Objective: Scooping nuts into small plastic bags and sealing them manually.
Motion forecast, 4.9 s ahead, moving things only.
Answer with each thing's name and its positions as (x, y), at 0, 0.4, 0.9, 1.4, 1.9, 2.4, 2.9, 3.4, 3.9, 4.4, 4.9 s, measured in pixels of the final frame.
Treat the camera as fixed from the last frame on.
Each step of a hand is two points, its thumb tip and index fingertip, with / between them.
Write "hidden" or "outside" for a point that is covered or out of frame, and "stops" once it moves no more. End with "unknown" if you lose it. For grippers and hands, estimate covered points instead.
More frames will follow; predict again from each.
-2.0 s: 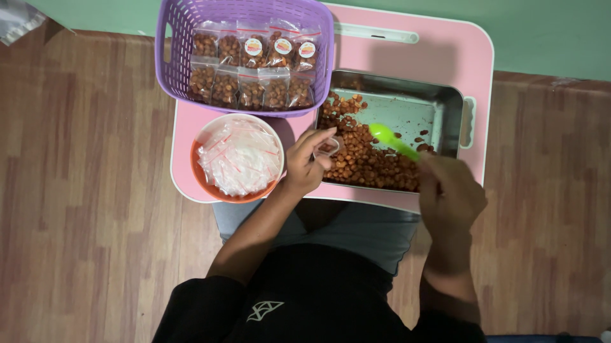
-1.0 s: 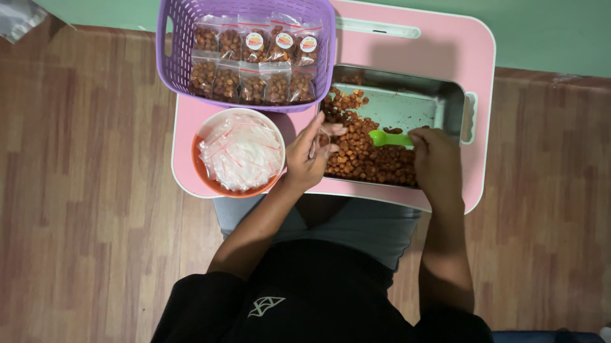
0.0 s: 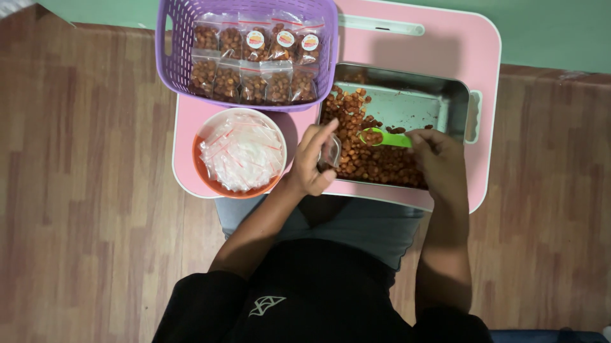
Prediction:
green plastic measuring spoon: (385, 138) (405, 138) (410, 126) (393, 135) (390, 138) (388, 138) (407, 141) (414, 140) (414, 142) (411, 139) (398, 127)
small zip bag with round sticker: (328, 152) (343, 144) (352, 136) (349, 138) (350, 138) (349, 138) (342, 134) (349, 139) (351, 142) (346, 136) (343, 137)
left hand: (331, 174)/(332, 122) (354, 152)/(345, 117) (362, 145)/(359, 114) (363, 146)/(356, 113) (365, 148)/(359, 115) (365, 150)/(359, 117) (359, 147)/(349, 110) (365, 164)/(354, 121) (366, 168)/(358, 124) (354, 143)/(362, 118) (345, 141)/(353, 122)
right hand: (415, 136)/(409, 132) (435, 140)/(430, 135) (445, 143)/(441, 136) (426, 148)/(422, 140) (419, 156)/(413, 146) (425, 151)/(416, 143) (443, 154)/(437, 145) (447, 153)/(443, 144) (445, 152)/(441, 145) (439, 146)/(435, 140) (423, 130)/(419, 127)

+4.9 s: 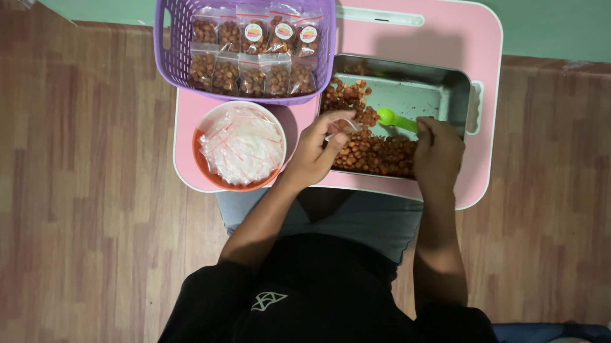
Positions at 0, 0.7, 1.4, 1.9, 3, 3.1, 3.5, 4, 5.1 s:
green plastic measuring spoon: (397, 120) (382, 122) (400, 116) (374, 118) (377, 129) (374, 130) (389, 123) (387, 121) (390, 125)
left hand: (343, 134)/(351, 115) (358, 147)/(354, 124) (356, 146)/(351, 124) (354, 146)/(348, 126) (361, 147)/(353, 126) (360, 150)/(350, 125) (357, 145)/(354, 125) (348, 138)/(353, 118) (362, 150)/(353, 115)
right hand: (422, 123)/(419, 120) (412, 124)/(404, 120) (424, 116)/(422, 113) (394, 116)/(389, 115) (414, 135)/(407, 129) (410, 141)/(403, 134) (430, 144)/(419, 137) (412, 122)/(411, 120) (430, 135)/(425, 125)

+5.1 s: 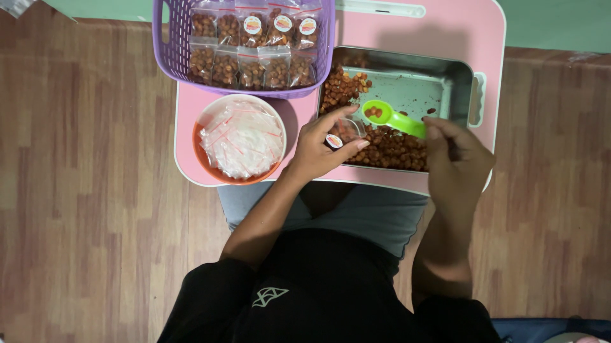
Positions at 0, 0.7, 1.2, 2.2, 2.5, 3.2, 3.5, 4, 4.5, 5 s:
green plastic measuring spoon: (392, 118) (401, 122) (426, 131) stops
small zip bag with round sticker: (342, 133) (345, 131) (344, 134) (367, 162) (364, 162) (299, 116) (249, 53) (228, 14) (228, 20) (224, 22)
left hand: (364, 143)/(355, 108) (354, 136)/(357, 120) (358, 137)/(360, 130) (365, 161)/(371, 159) (363, 161)/(366, 160) (302, 121)/(287, 88) (241, 61)/(225, 22) (214, 17)/(218, 2) (222, 14)/outside (173, 140)/(171, 133)
right hand: (433, 127)/(428, 117) (435, 133)/(432, 125) (456, 149)/(455, 149) (375, 161)/(377, 158) (365, 162)/(369, 158) (314, 114)/(323, 80) (256, 61)/(259, 17) (258, 34)/(247, 15) (255, 34)/(250, 14) (501, 106)/(516, 98)

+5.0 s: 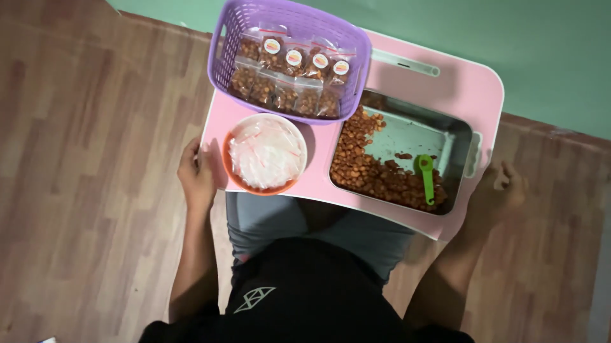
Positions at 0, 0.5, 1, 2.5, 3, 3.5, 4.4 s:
left hand: (202, 145)/(200, 137) (208, 138)/(205, 135) (208, 138)/(205, 137) (206, 130)/(200, 130) (205, 126)/(202, 130) (203, 130)/(200, 131) (202, 139)/(202, 133)
right hand: (495, 166)/(508, 162) (469, 154)/(489, 152) (469, 156)/(488, 155) (463, 152)/(477, 154) (473, 156)/(477, 159) (461, 153)/(472, 155) (505, 164)/(505, 162)

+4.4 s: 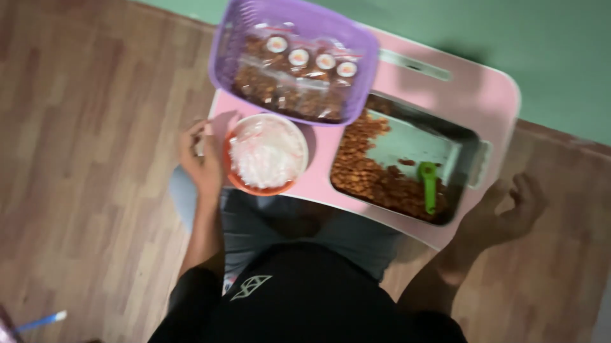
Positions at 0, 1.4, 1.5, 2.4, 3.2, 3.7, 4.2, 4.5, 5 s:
small clear zip bag: hidden (352, 175) (366, 184) (388, 192) (392, 167) (384, 194) (377, 205) (377, 203) (383, 201)
left hand: (206, 131)/(207, 124) (338, 177)/(344, 161) (353, 185)/(360, 176) (377, 196)/(377, 195) (396, 188)/(398, 186) (393, 221)/(407, 185) (387, 230)/(400, 194) (388, 223)/(393, 193) (394, 223)/(399, 192)
right hand: (514, 180)/(515, 177) (364, 193)/(350, 180) (381, 194)/(362, 192) (375, 204)/(390, 192) (386, 183)/(389, 193) (392, 193)/(393, 198) (381, 210)/(375, 208) (389, 210)/(384, 206) (382, 211)/(387, 202)

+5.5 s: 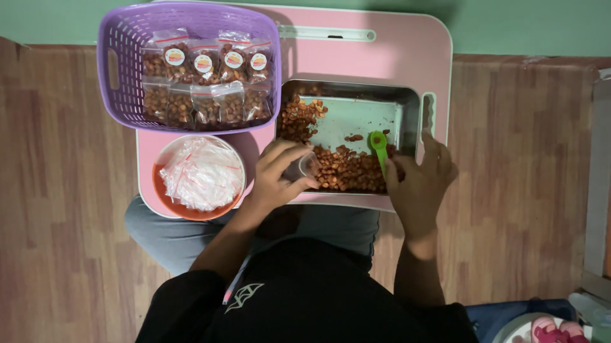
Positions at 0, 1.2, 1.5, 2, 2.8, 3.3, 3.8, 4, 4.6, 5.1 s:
green plastic measuring spoon: (381, 152) (355, 111) (325, 113) (327, 128) (351, 144) (350, 148) (373, 141) (383, 143) (399, 152) (391, 153)
small clear zip bag: (303, 167) (287, 150) (284, 146) (288, 143) (316, 147) (321, 152) (283, 142) (284, 140) (280, 154) (275, 157)
left hand: (320, 184)/(311, 150) (294, 163)/(292, 129) (291, 157)/(287, 125) (300, 155)/(291, 122) (337, 162)/(323, 124) (340, 166)/(329, 127) (249, 153)/(303, 120) (300, 154)/(300, 115) (277, 161)/(288, 130) (267, 171)/(278, 132)
right hand: (387, 156)/(399, 165) (369, 109)/(373, 103) (339, 106)/(334, 107) (345, 121)/(341, 123) (375, 140)/(375, 134) (371, 158)/(369, 149) (393, 145)/(393, 139) (403, 150)/(404, 143) (419, 161)/(421, 157) (409, 161)/(413, 157)

